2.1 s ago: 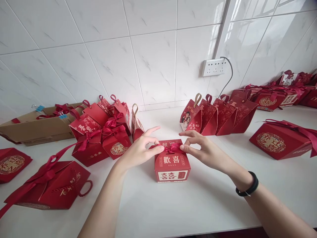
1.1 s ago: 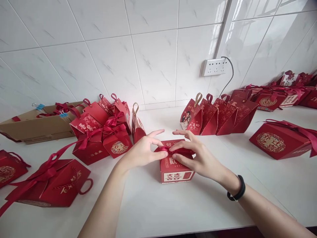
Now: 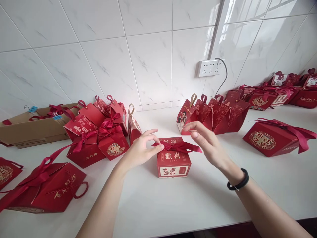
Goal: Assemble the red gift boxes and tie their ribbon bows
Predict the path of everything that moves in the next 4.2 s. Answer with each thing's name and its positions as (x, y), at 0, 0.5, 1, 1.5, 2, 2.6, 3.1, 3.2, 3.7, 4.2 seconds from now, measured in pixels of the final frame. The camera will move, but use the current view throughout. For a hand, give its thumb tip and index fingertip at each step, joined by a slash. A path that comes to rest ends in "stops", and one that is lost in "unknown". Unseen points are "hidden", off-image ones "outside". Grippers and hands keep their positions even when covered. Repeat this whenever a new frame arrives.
red rectangular gift box with ribbon bow and white label: (173, 158) (172, 158) (170, 162) (170, 162) (172, 166) (173, 162) (173, 164) (173, 161) (175, 162) (177, 161)
left hand: (165, 146)/(160, 148) (161, 146)/(154, 154) (159, 153)/(152, 159) (161, 154)/(153, 158) (172, 151)/(161, 136) (173, 150)/(166, 139) (175, 150)/(165, 137) (175, 150)/(164, 137) (175, 150)/(157, 134) (176, 148)/(159, 135)
right hand: (190, 131)/(185, 134) (181, 147)/(190, 151) (184, 146)/(197, 152) (192, 145)/(200, 148) (167, 148)/(168, 152) (167, 135)/(171, 142) (194, 152)/(195, 157) (191, 146)/(190, 152) (175, 135)/(188, 139) (181, 148)/(201, 163)

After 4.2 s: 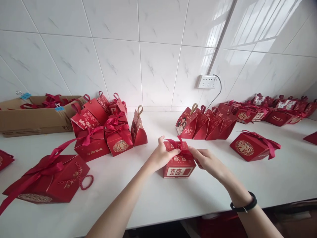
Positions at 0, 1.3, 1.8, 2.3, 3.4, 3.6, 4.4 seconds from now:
red rectangular gift box with ribbon bow and white label: (179, 160) (177, 164) (179, 168) (169, 160) (166, 168) (171, 166) (202, 198)
left hand: (180, 148)/(163, 136) (167, 153)/(162, 162) (183, 192)/(155, 168) (156, 172)/(147, 155) (155, 192)/(165, 192) (161, 210)/(170, 210) (158, 202)/(162, 190)
right hand: (186, 149)/(200, 162) (192, 155)/(199, 163) (195, 194)/(197, 203) (198, 181)/(193, 179) (171, 188)/(178, 145) (176, 187)/(191, 149) (204, 222)/(270, 178)

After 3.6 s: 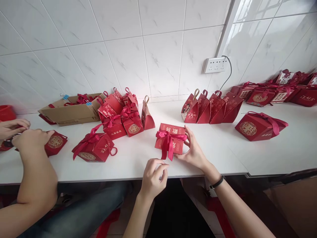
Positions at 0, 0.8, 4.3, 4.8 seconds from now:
red rectangular gift box with ribbon bow and white label: (170, 139) (182, 149) hidden hidden
left hand: (162, 167)/(168, 166) (161, 164)/(164, 156) (163, 162)/(162, 153) (165, 164)/(164, 155)
right hand: (174, 153)/(185, 125) (184, 164)/(216, 128) unknown

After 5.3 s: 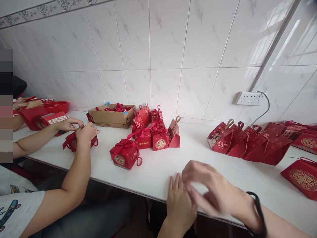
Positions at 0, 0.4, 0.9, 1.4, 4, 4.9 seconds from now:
red gift box with ribbon bow and cord handle: (157, 118) (157, 118) (157, 118) (157, 118) (182, 92) (205, 143)
right hand: (190, 191)/(181, 188) (206, 157)/(204, 158) (204, 160)/(201, 161) (206, 163)/(204, 163) (206, 154)/(205, 150) (216, 142)/(220, 134)

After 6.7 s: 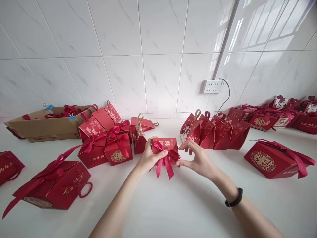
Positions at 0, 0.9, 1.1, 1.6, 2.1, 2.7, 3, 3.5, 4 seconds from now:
left hand: (168, 151)/(159, 138) (169, 151)/(159, 142) (170, 152)/(159, 142) (164, 146)/(158, 138) (158, 145)/(157, 148) (158, 146)/(158, 149) (156, 145)/(157, 147) (154, 144)/(155, 145) (168, 149)/(160, 136)
right hand: (178, 161)/(181, 154) (175, 139)/(176, 144) (177, 139)/(177, 148) (178, 171)/(176, 132) (177, 164)/(175, 134) (179, 143)/(182, 148) (180, 142)/(183, 150) (178, 161)/(177, 141) (173, 163)/(175, 134)

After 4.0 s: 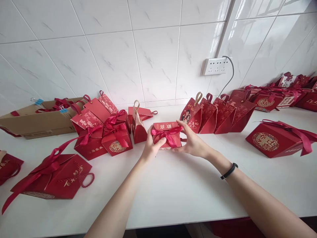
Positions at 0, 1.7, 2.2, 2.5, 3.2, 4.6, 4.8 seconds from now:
left hand: (167, 136)/(158, 124) (169, 143)/(158, 127) (172, 144)/(159, 127) (171, 141)/(160, 127) (171, 140)/(160, 128) (169, 139)/(159, 126) (168, 138)/(159, 126)
right hand: (173, 150)/(174, 120) (178, 130)/(181, 136) (179, 129)/(183, 136) (179, 128)/(183, 136) (180, 128)/(184, 136) (180, 130)/(179, 138) (179, 130)/(180, 138)

